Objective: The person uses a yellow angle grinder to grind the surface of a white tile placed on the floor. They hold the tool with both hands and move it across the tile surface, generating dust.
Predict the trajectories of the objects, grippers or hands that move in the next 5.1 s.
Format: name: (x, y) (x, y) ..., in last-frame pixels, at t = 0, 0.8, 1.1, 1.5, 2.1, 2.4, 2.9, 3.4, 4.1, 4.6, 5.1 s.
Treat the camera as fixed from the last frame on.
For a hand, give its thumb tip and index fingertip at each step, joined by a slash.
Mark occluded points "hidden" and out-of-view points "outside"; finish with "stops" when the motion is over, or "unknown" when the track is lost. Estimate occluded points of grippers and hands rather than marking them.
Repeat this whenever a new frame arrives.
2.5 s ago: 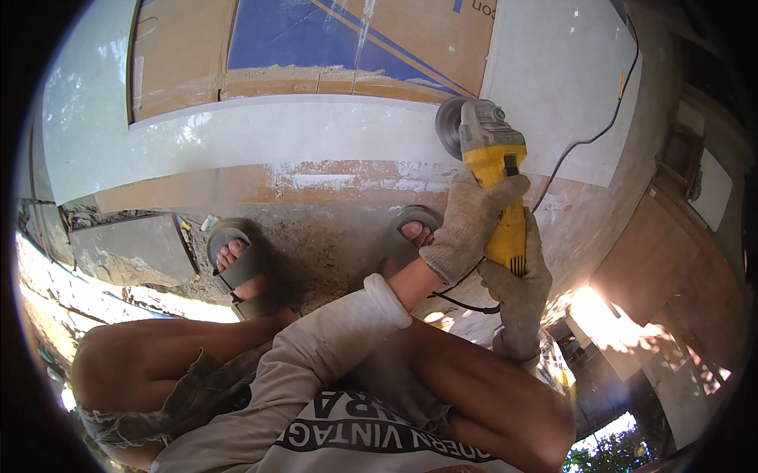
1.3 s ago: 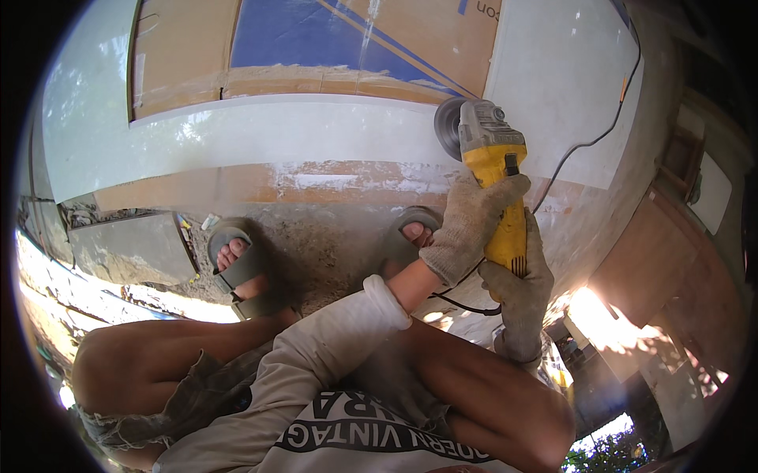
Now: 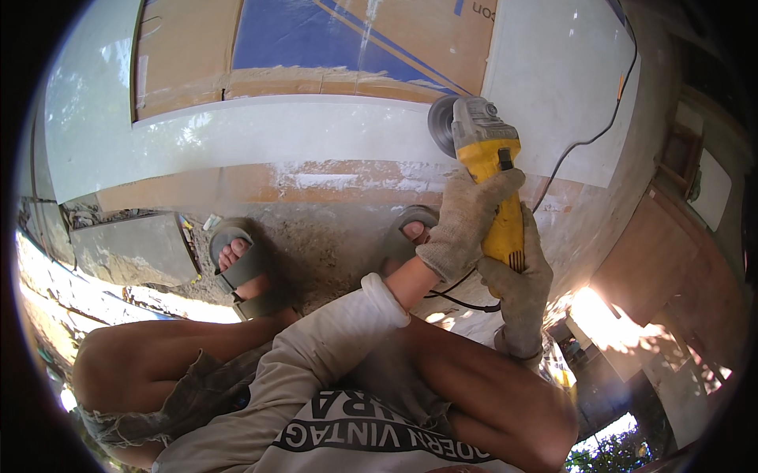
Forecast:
yellow angle grinder: (489, 161) (489, 161) (482, 155) (487, 160) (498, 166) (487, 156) (476, 151) (489, 158) (496, 163) (496, 161) (488, 156)
left hand: (518, 172)/(509, 173) (519, 175)/(513, 175) (513, 168)/(506, 172) (516, 171)/(509, 174) (525, 178)/(516, 175) (518, 171)/(510, 171) (505, 166)/(496, 164) (517, 169)/(510, 170) (525, 177)/(517, 177) (526, 177)/(519, 176) (517, 171)/(510, 171)

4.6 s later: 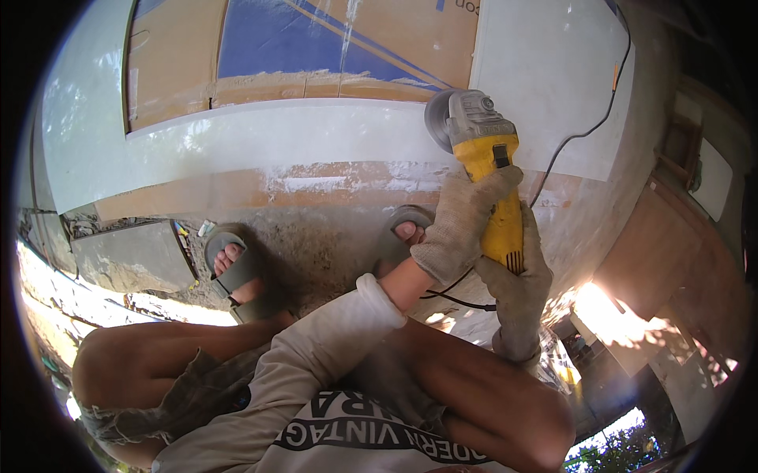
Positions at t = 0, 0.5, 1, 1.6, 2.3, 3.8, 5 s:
yellow angle grinder: (486, 157) (477, 152) (486, 155) (492, 161) (471, 149) (446, 136) (421, 170)
left hand: (515, 172)/(510, 171) (507, 166)/(501, 167) (515, 165)/(508, 168) (520, 173)/(515, 175) (500, 161)/(493, 159) (486, 143)/(474, 124) (434, 156)/(420, 148)
right hand: (480, 255)/(518, 205) (473, 252)/(514, 200) (485, 254)/(520, 198) (484, 255)/(524, 204) (469, 250)/(507, 195) (562, 318)/(568, 247) (396, 264)/(446, 195)

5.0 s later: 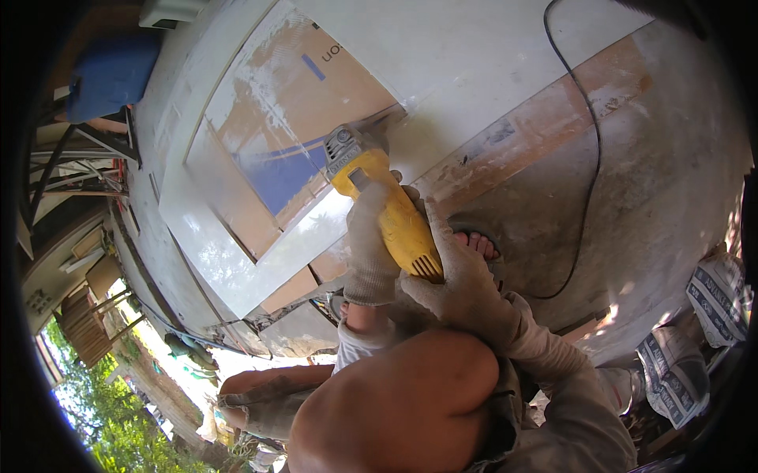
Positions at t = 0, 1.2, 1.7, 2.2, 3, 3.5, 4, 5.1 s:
yellow angle grinder: (381, 200) (372, 197) (391, 185) (400, 180) (399, 181) (389, 187) (401, 180) (402, 180)
left hand: (373, 185)/(393, 176) (368, 189)/(383, 176) (385, 173)/(408, 170) (399, 169)/(415, 164) (397, 168)/(410, 163) (382, 175)/(405, 174) (397, 171)/(416, 164) (398, 171)/(416, 165)
right hand: (402, 282)/(432, 198) (397, 285)/(422, 192) (415, 276)/(434, 194) (425, 269)/(444, 191) (421, 270)/(441, 193) (413, 276)/(427, 197) (430, 269)/(449, 185) (429, 268)/(446, 191)

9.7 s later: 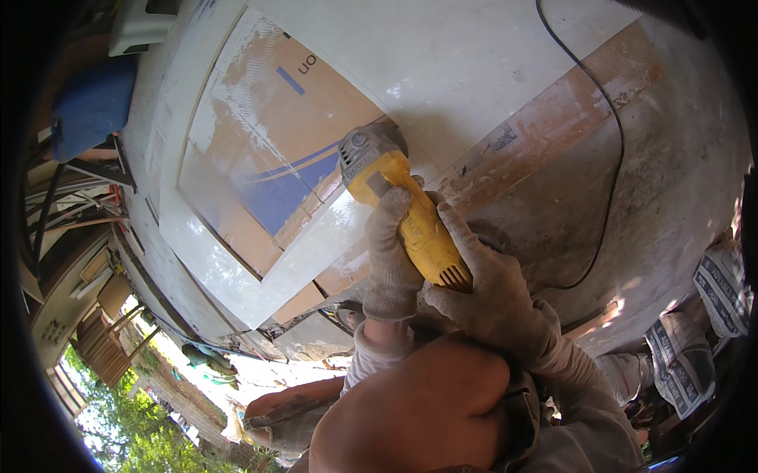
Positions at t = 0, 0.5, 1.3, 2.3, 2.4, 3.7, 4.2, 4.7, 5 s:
yellow angle grinder: (399, 202) (394, 208) (392, 211) (400, 207) (400, 202) (384, 226) (388, 221) (391, 221) (396, 212)
left hand: (391, 192)/(417, 182) (387, 200)/(409, 185) (382, 200)/(409, 191) (392, 194)/(415, 184) (392, 192)/(416, 182) (371, 221)/(400, 204) (375, 215)/(405, 201) (377, 213)/(410, 199) (390, 205)/(412, 191)
right hand: (434, 291)/(448, 204) (433, 294)/(444, 213) (431, 296)/(439, 215) (431, 295)/(448, 203) (431, 293)/(449, 201) (429, 307)/(432, 228) (432, 302)/(437, 221) (433, 303)/(439, 218) (431, 300)/(441, 206)

